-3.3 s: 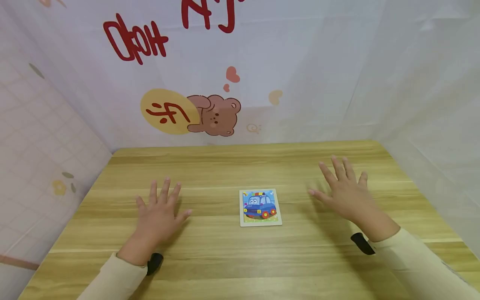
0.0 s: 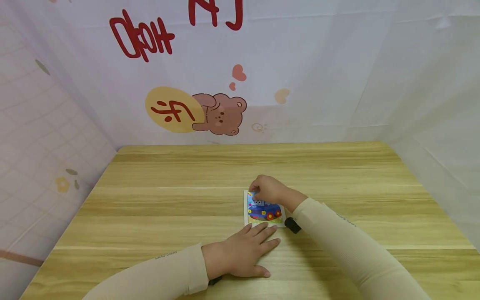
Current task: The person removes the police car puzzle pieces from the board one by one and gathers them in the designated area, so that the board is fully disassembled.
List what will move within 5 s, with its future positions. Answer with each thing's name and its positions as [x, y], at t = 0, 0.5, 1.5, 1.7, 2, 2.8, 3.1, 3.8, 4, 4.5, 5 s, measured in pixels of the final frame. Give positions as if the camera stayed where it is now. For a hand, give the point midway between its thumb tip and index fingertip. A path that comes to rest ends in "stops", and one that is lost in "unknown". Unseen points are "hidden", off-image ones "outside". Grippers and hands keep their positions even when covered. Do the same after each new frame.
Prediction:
blue and yellow corner puzzle piece: [251, 197] [251, 198] [251, 197] [250, 195] [254, 189] [280, 192] [288, 194] [296, 196] stops
right hand: [251, 198] [251, 197] [251, 197] [250, 194] [255, 188] [280, 188] [286, 190] [294, 194] stops

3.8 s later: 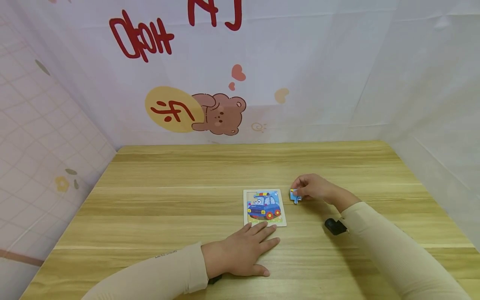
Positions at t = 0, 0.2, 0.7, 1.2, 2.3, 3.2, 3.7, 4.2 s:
right hand: [293, 194] [294, 194] [295, 194] [294, 195] [294, 194] [271, 188] [263, 192] [260, 197]

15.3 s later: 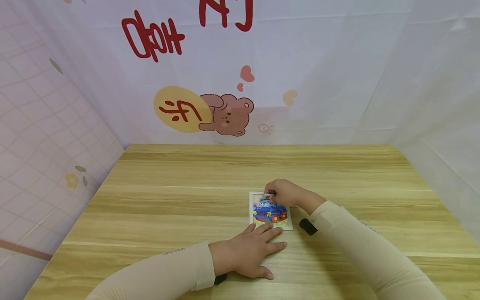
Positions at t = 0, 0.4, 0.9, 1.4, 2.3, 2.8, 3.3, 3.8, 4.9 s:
puzzle piece with police siren lights: [268, 197] [267, 197] [268, 198] [271, 191] [296, 184] [307, 184] [318, 190] [321, 196] [321, 198]
right hand: [269, 203] [268, 203] [269, 204] [272, 198] [297, 186] [308, 184] [319, 190] [322, 197] [320, 199]

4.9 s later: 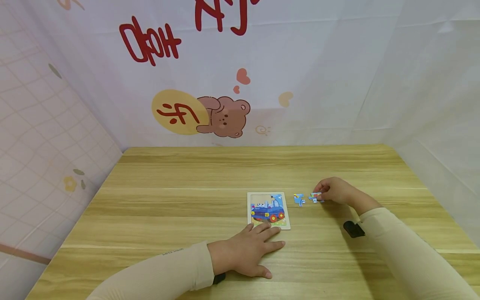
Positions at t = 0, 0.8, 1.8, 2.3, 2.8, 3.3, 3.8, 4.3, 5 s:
right hand: [316, 198] [315, 193] [277, 198] [276, 201] [275, 204] [275, 206] [273, 206] [274, 205] [276, 197]

